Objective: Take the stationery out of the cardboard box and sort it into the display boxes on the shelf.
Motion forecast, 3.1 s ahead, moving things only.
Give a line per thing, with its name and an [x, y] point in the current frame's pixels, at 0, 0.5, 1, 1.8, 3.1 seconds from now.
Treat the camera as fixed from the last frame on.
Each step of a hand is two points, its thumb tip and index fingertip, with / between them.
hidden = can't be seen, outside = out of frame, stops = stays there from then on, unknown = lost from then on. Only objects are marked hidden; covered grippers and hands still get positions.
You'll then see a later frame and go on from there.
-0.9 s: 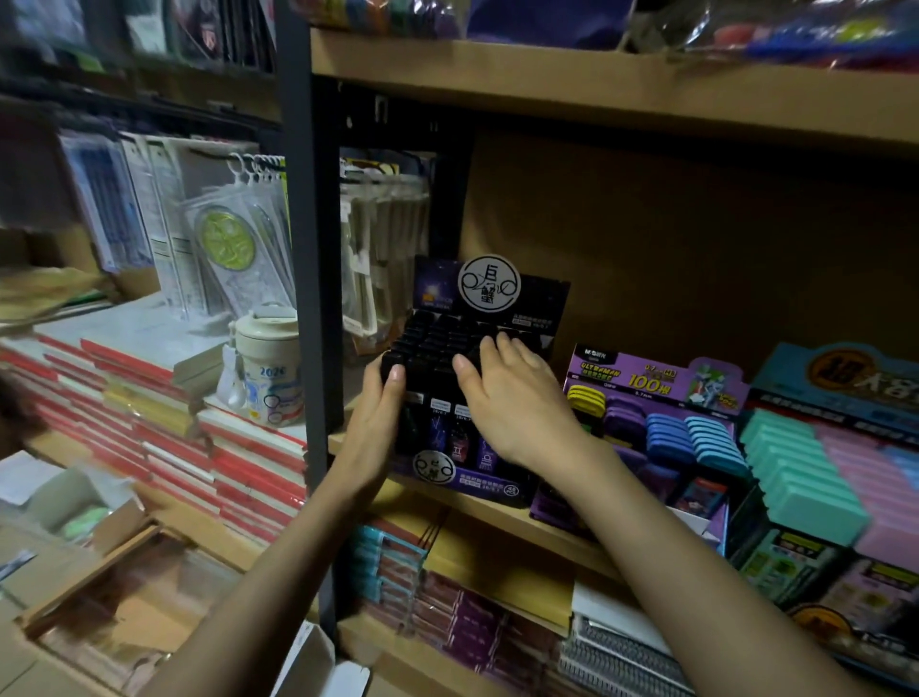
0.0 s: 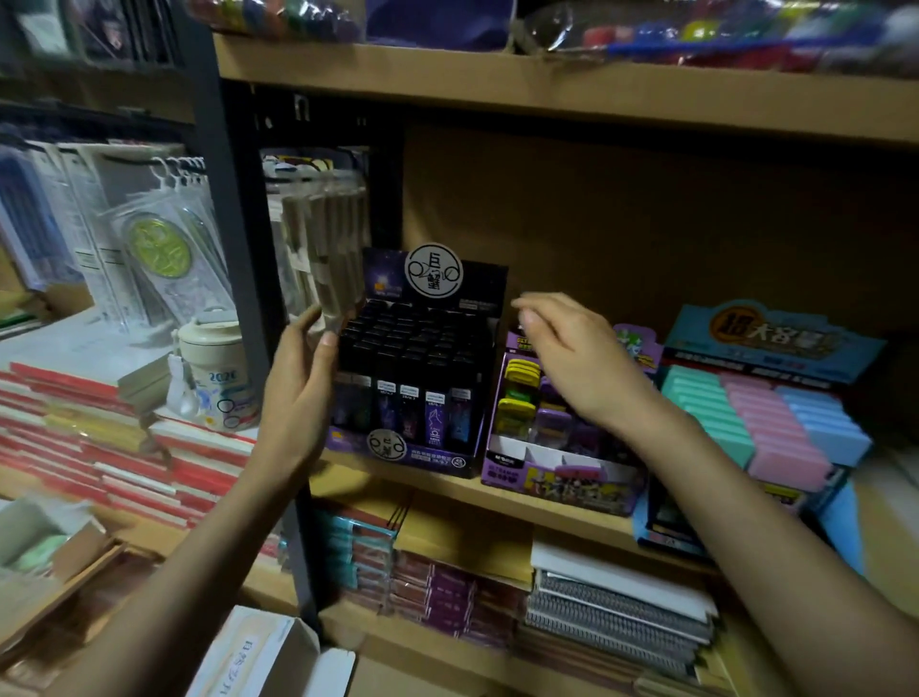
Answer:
purple-capped pencil lead case: [553, 428] [574, 435] [561, 414] stops
yellow-capped pencil lead case: [513, 421] [519, 415] [512, 391] [500, 388] [500, 388]
left hand: [331, 331]/[323, 302] [524, 449]/[521, 434] [497, 436]/[512, 388] [531, 460]/[542, 414] [674, 502]/[663, 448]
right hand: [523, 309]/[506, 297] [577, 444]/[584, 412] [554, 373]/[546, 364] [732, 396]/[732, 367] [824, 419]/[825, 393]

